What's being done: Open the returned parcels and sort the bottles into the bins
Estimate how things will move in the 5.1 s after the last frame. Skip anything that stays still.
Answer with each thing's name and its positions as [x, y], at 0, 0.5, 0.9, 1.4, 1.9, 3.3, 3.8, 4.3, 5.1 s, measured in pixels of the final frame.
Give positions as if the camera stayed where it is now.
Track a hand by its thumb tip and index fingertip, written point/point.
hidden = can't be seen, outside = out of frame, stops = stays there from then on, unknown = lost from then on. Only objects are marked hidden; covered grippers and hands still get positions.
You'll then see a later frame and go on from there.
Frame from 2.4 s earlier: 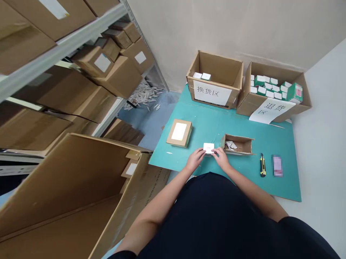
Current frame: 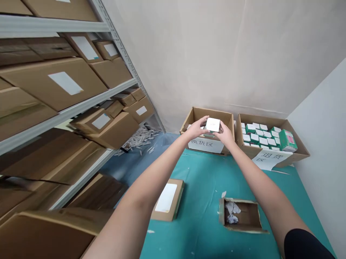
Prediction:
left hand: [209, 132]/[210, 116] [207, 129]/[207, 119] [206, 128]/[206, 124] [220, 175]/[216, 166] [230, 210]/[226, 205] unknown
right hand: [212, 132]/[216, 119] [209, 130]/[209, 123] [211, 131]/[210, 129] [273, 182]/[271, 175] [262, 216]/[256, 210] unknown

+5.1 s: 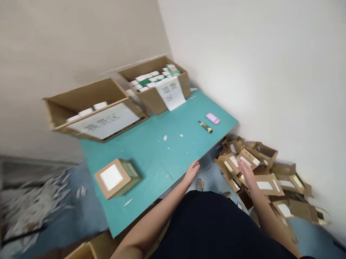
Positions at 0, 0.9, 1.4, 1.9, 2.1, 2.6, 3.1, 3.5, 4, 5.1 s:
taped cardboard parcel with white label: [116, 178] [116, 178] [116, 178] [134, 170] [161, 155] [175, 149] [172, 145] [172, 144] [176, 148] [174, 147]
left hand: [201, 164]/[199, 159] [136, 193]/[135, 194] [117, 190]/[120, 193] [132, 179]/[129, 180] [152, 166]/[150, 164] [158, 151]/[160, 153] [157, 152]/[160, 152] [155, 146]/[158, 147] [159, 149]/[164, 150] [156, 150]/[160, 151]
right hand: [242, 162]/[238, 159] [154, 154]/[155, 155] [104, 165]/[107, 161] [137, 157]/[144, 155] [168, 147]/[173, 147] [179, 137]/[181, 139] [181, 135]/[182, 137] [177, 131]/[178, 133] [180, 134]/[181, 137] [180, 136]/[181, 136]

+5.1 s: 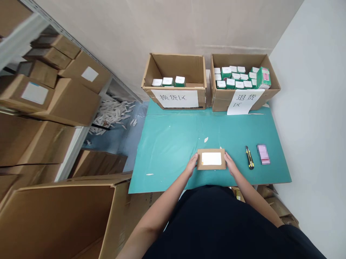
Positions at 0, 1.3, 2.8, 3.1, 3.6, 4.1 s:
taped cardboard parcel with white label: [211, 159] [219, 162] [223, 163] [226, 161] [217, 154] [227, 157]
left hand: [197, 153]/[198, 153] [197, 162]/[198, 159] [195, 164]/[195, 162] [195, 164]/[196, 162] [191, 159]/[192, 156] [199, 160]/[200, 158]
right hand: [224, 155]/[223, 152] [229, 157]/[228, 154] [238, 160]/[238, 155] [231, 162]/[230, 161] [218, 161]/[216, 154] [237, 158]/[238, 152]

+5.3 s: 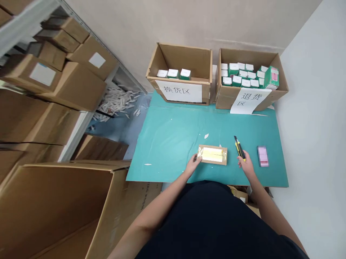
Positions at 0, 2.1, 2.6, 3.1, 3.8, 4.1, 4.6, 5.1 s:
yellow and black utility knife: [240, 149] [224, 154] [235, 157] [240, 164] [241, 168] [239, 169] [239, 167] [236, 169]
left hand: [202, 157]/[200, 153] [202, 157]/[200, 153] [201, 157]/[201, 154] [203, 157]/[202, 153] [210, 157]/[216, 148] [210, 156]/[215, 147] stops
right hand: [239, 156]/[241, 150] [232, 156]/[221, 154] [247, 160]/[233, 157] [253, 167]/[238, 163] [242, 173]/[241, 165] [238, 172]/[238, 164] [239, 170]/[238, 162] [236, 172]/[236, 164]

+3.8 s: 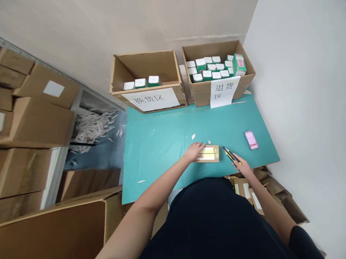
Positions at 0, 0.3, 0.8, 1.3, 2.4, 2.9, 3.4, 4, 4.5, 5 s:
yellow and black utility knife: [231, 156] [230, 158] [229, 156] [227, 159] [227, 164] [228, 169] [223, 157] [212, 136] [222, 150] [224, 148]
left hand: [202, 155]/[205, 144] [201, 154]/[204, 144] [202, 152]/[204, 145] [202, 152]/[203, 145] [202, 151]/[203, 145] [202, 152]/[204, 145] [202, 153]/[201, 146] [196, 153]/[195, 148] [195, 154]/[190, 146] [200, 158]/[201, 148]
right hand: [233, 160]/[232, 153] [230, 161]/[229, 154] [231, 159]/[229, 152] [228, 162]/[227, 154] [228, 168]/[228, 161] [229, 175]/[228, 167] [223, 158]/[223, 157] [212, 139]/[212, 136] [221, 152]/[221, 150] [224, 151]/[224, 147]

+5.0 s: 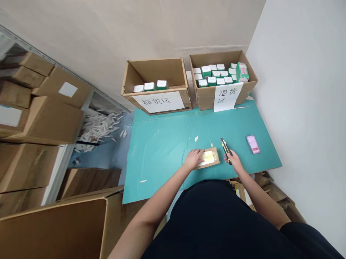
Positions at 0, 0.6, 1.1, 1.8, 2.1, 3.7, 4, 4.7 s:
taped cardboard parcel with white label: [207, 158] [206, 158] [206, 157] [206, 158] [206, 158] [204, 160] [204, 155] [203, 144]
yellow and black utility knife: [227, 151] [227, 159] [227, 158] [227, 162] [227, 163] [235, 147] stops
left hand: [202, 160]/[204, 150] [203, 158]/[205, 153] [203, 158]/[205, 153] [203, 158]/[205, 153] [203, 158]/[206, 153] [193, 154]/[190, 148] unknown
right hand: [226, 153]/[226, 150] [228, 162]/[226, 156] [228, 162]/[227, 155] [229, 166]/[226, 159] [230, 168]/[227, 161] [233, 151]/[235, 149] [234, 152]/[237, 150] [214, 139]/[214, 137]

